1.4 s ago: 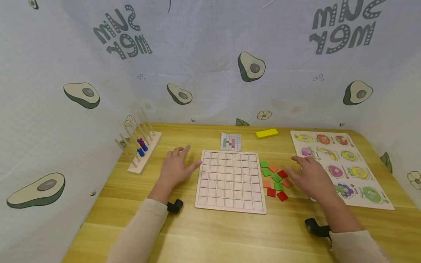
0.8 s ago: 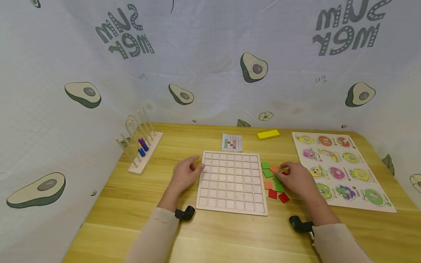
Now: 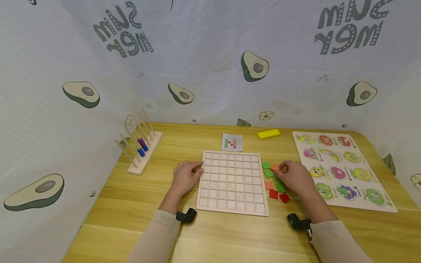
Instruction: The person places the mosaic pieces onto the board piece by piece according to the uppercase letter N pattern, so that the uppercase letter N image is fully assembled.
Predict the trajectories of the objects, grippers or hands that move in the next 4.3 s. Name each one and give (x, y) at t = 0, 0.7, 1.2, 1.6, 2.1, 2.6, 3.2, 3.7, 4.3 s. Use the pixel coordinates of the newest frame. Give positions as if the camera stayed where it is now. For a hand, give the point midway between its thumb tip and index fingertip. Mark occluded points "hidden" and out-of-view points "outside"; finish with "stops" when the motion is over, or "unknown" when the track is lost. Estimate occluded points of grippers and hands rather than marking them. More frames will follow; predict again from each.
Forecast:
orange square tile: (275, 167) (253, 165) (243, 169) (239, 170) stops
right hand: (286, 172) (263, 168) (253, 171) (250, 173) (249, 172) (258, 172) (285, 180) (301, 186) (300, 188)

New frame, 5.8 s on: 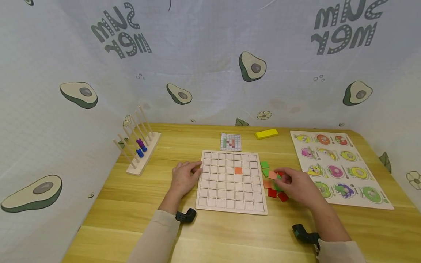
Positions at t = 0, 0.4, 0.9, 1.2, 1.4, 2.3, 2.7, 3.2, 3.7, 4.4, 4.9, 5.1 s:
orange square tile: (273, 175) (257, 176) (245, 178) (241, 178) stops
right hand: (282, 178) (267, 179) (254, 181) (251, 181) (250, 180) (248, 180) (251, 179) (271, 183) (278, 186) stops

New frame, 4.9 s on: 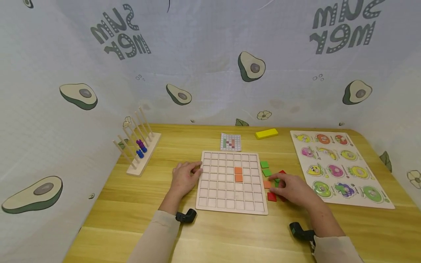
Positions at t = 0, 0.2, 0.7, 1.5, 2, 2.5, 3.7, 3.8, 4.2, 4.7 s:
orange square tile: (268, 184) (268, 184) (268, 184) (265, 181) (251, 183) (240, 185) stops
right hand: (277, 187) (277, 187) (277, 187) (274, 184) (261, 185) (250, 187) (269, 180) (273, 178) (288, 175) (294, 177)

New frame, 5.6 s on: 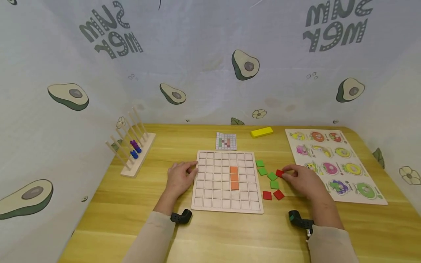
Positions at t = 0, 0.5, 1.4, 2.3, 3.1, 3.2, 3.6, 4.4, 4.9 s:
red square tile: (280, 173) (280, 174) (270, 171) (244, 187) (235, 194) stops
right hand: (291, 174) (292, 177) (281, 175) (255, 191) (246, 198) (246, 198) (246, 198) (250, 195) (271, 193)

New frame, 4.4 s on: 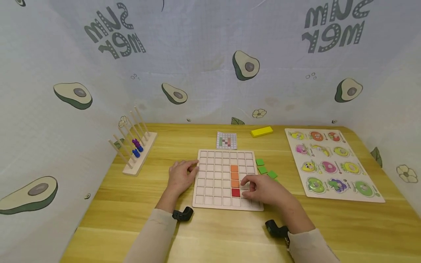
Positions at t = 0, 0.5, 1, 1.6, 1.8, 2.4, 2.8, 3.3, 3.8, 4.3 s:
red square tile: (267, 193) (267, 193) (267, 193) (267, 193) (267, 192) (237, 186) (227, 184) stops
right hand: (250, 192) (271, 191) (277, 194) (277, 197) (277, 195) (248, 189) (237, 187) (236, 186) (237, 186) (251, 185)

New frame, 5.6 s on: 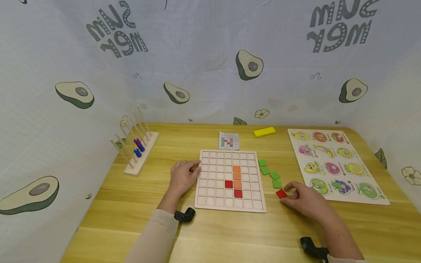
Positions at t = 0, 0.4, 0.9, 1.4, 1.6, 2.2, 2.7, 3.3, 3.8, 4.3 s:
red square tile: (282, 194) (280, 193) (280, 193) (279, 194) (278, 193) (275, 191) (260, 185) (236, 180) (223, 177) (220, 175)
right hand: (291, 197) (290, 198) (291, 197) (291, 197) (290, 197) (286, 196) (270, 188) (246, 183) (233, 179) (230, 178)

